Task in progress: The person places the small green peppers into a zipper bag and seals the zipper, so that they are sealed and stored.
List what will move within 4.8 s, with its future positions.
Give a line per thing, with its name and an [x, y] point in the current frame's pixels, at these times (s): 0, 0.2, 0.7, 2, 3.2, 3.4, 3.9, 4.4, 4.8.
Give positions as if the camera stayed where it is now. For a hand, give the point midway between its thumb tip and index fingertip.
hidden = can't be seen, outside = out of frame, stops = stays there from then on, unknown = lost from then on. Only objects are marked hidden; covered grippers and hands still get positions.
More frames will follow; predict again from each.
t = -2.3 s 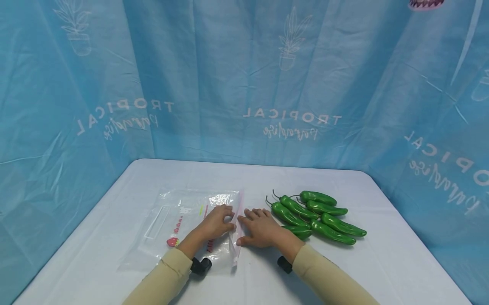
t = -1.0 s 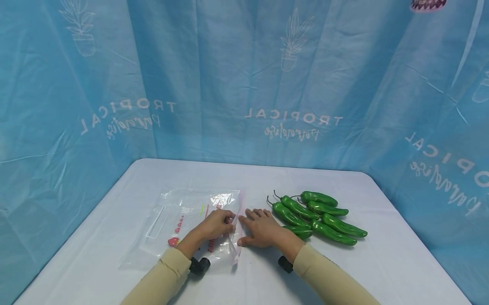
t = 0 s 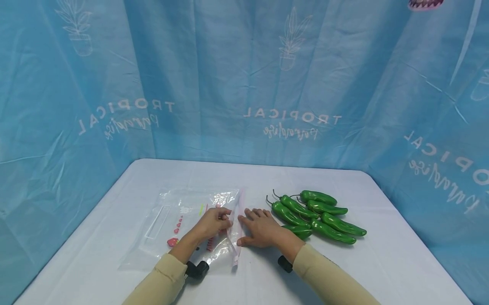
left hand: [227, 218] [227, 217] [225, 215] [220, 211] [212, 210] [211, 209] [209, 210] stops

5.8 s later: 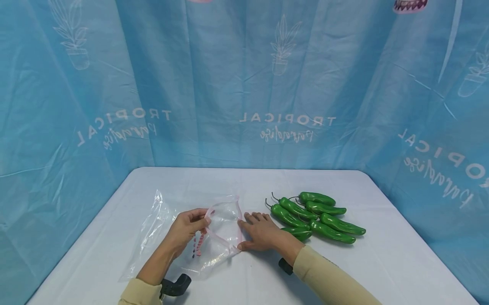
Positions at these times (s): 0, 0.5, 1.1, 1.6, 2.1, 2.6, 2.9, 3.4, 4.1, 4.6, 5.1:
clear plastic zipper bag: [186, 234] [186, 234] [186, 234] [186, 234] [185, 234] [183, 232] [182, 231] [181, 229] [180, 227] stops
left hand: [207, 217] [206, 216] [209, 215] [207, 213] [209, 211] [208, 209] [207, 207] [205, 205] [203, 202] [203, 199] [203, 198]

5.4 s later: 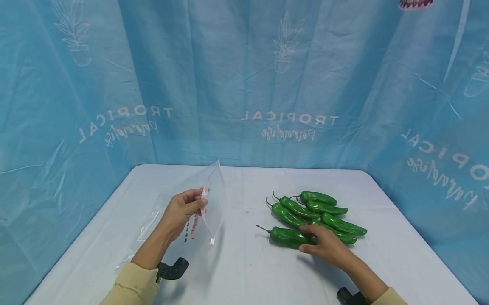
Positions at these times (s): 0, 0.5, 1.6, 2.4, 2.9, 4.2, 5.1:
small green pepper: [291, 238] [291, 239] [291, 240] [283, 222] [272, 214] [247, 205] [248, 209]
right hand: [293, 236] [294, 239] [295, 241] [289, 225] [279, 217] [254, 208] [254, 210]

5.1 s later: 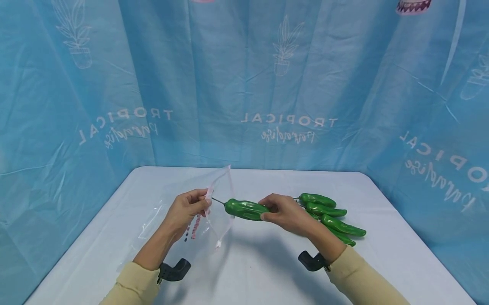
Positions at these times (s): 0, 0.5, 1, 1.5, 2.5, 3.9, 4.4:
small green pepper: [248, 210] [242, 208] [238, 204] [235, 204] [231, 205] [216, 209] [213, 209]
right hand: [254, 212] [249, 205] [244, 198] [240, 197] [230, 197] [269, 205] [291, 212]

